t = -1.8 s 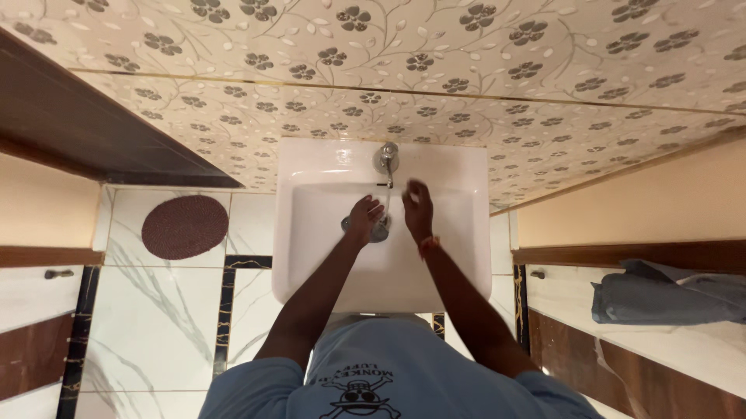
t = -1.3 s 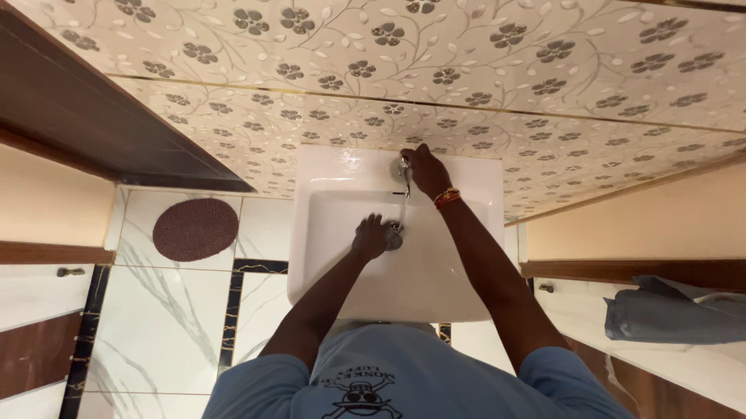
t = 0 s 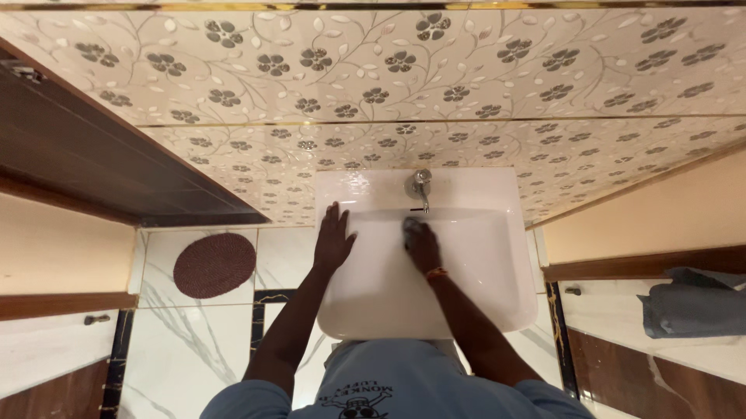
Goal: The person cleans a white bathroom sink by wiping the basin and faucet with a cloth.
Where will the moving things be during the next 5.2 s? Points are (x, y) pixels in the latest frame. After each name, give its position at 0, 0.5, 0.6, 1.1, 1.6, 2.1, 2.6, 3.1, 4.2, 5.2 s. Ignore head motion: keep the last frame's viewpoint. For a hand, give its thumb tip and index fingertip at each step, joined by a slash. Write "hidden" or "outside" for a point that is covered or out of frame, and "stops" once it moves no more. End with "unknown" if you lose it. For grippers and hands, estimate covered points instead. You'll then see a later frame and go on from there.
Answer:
grey oval scrub brush: (413, 229) (440, 227) (416, 226) (367, 249) (438, 230) (346, 265) (347, 254) (351, 266) (345, 279) (386, 229)
left hand: (355, 234)/(344, 210) (350, 232)/(338, 212) (349, 233)/(336, 213) (347, 236)/(337, 215) (343, 239)/(337, 218) (326, 236)/(330, 218) (328, 237)/(329, 220) (329, 235)/(332, 219) (332, 232)/(335, 217) (336, 234)/(337, 220)
right hand: (411, 239)/(402, 224) (432, 239)/(436, 217) (406, 235)/(411, 218) (367, 259)/(357, 249) (436, 231)/(450, 220) (351, 284)/(342, 256) (357, 273)/(341, 242) (357, 282)/(344, 259) (357, 285)/(344, 263) (390, 235)/(384, 215)

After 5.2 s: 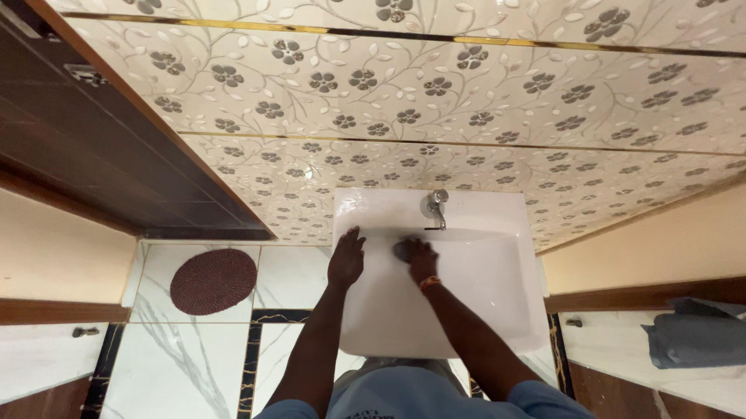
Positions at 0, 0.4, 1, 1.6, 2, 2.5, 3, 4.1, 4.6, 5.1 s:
grey oval scrub brush: (408, 250) (415, 253) (460, 302) (411, 302) (455, 296) (386, 295) (454, 299) (431, 308) (440, 300) (458, 298)
left hand: (361, 252)/(363, 238) (361, 254)/(362, 240) (365, 251)/(365, 236) (366, 253)/(366, 237) (368, 250)/(367, 235) (368, 253)/(366, 236) (369, 252)/(366, 236) (371, 256)/(363, 232) (425, 325)/(423, 292) (468, 322)/(456, 293)
right hand: (412, 256)/(407, 236) (419, 258)/(410, 237) (463, 311)/(457, 284) (420, 316)/(409, 287) (463, 316)/(454, 282) (393, 315)/(384, 281) (459, 314)/(450, 287) (438, 323)/(424, 293) (444, 317)/(440, 288) (466, 309)/(461, 286)

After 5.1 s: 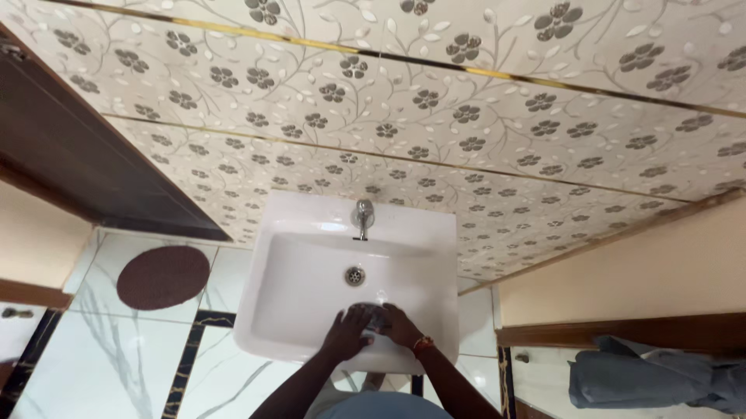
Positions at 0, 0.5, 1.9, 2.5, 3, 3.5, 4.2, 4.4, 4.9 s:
grey oval scrub brush: (367, 315) (337, 307) (360, 317) (314, 310) (322, 301) (341, 310) (280, 313) (335, 317) (292, 321)
left hand: (373, 341)/(369, 310) (357, 326)/(337, 302) (324, 323)/(322, 306) (278, 300)/(263, 271) (270, 302)/(262, 271) (268, 300)/(263, 273) (265, 294)/(259, 271) stops
right hand: (373, 328)/(372, 303) (376, 333)/(372, 316) (360, 329)/(364, 312) (312, 327)/(314, 300) (308, 307)/(321, 299) (342, 305)/(350, 291) (272, 324)/(285, 307) (325, 320)/(342, 313) (283, 330)/(300, 315)

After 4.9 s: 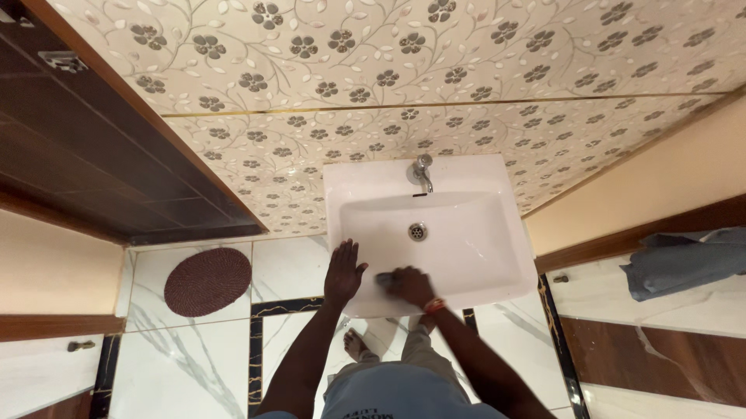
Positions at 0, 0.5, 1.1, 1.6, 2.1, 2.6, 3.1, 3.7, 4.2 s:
grey oval scrub brush: (390, 282) (461, 266) (372, 256) (467, 205) (376, 213) (459, 205) (383, 218) (427, 213) (432, 220)
left hand: (367, 264)/(354, 243) (368, 265)/(355, 245) (372, 266)/(357, 242) (379, 264)/(362, 240) stops
right hand: (386, 292)/(395, 276) (454, 267)/(464, 260) (373, 264)/(369, 249) (466, 209)/(464, 197) (378, 225)/(374, 211) (460, 213)/(457, 201) (390, 227)/(382, 218) (430, 222)/(431, 215) (434, 222)/(435, 210)

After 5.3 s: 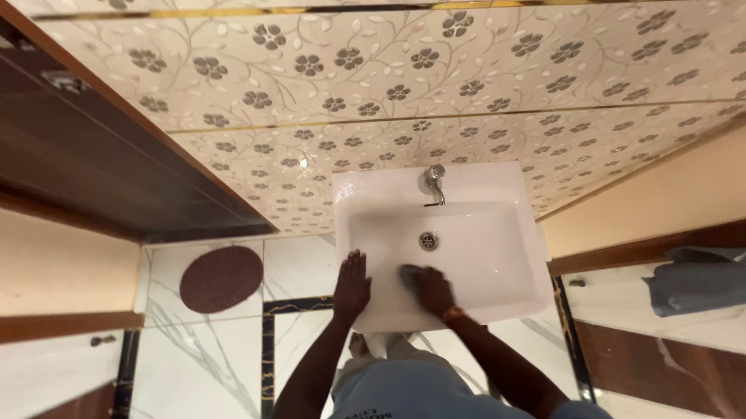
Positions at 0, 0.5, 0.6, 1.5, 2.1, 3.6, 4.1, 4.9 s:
grey oval scrub brush: (413, 277) (405, 290) (387, 294) (393, 179) (394, 177) (365, 193) (374, 259) (426, 281)
left hand: (368, 277)/(362, 255) (370, 280)/(358, 258) (369, 280)/(357, 259) (371, 243)/(351, 220) (369, 242)/(350, 218) (367, 243)/(347, 217) (365, 247)/(348, 218) (370, 254)/(361, 230)
right hand: (417, 280)/(415, 269) (410, 299)/(405, 282) (391, 301)/(389, 286) (393, 192)/(393, 176) (395, 194)/(394, 176) (370, 207)/(367, 188) (364, 270)/(377, 253) (423, 289)/(426, 267)

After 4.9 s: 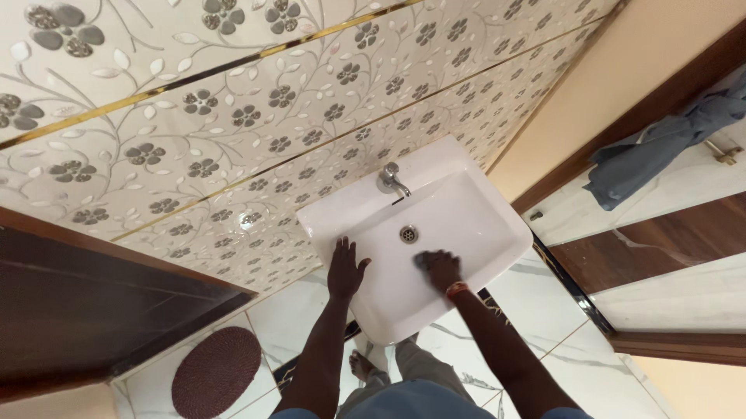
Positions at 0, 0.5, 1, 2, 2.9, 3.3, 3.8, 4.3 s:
grey oval scrub brush: (428, 262) (402, 261) (401, 273) (419, 263) (419, 259) (402, 215) (464, 201) (430, 261)
left hand: (370, 259)/(352, 242) (370, 257)/(352, 241) (370, 248)/(352, 232) (422, 272)/(404, 253) (431, 272)/(413, 255) stops
right hand: (429, 270)/(422, 250) (405, 269)/(402, 251) (404, 284)/(394, 270) (420, 274)/(413, 258) (426, 269)/(411, 255) (406, 217)/(394, 212) (468, 203)/(461, 194) (434, 268)/(423, 257)

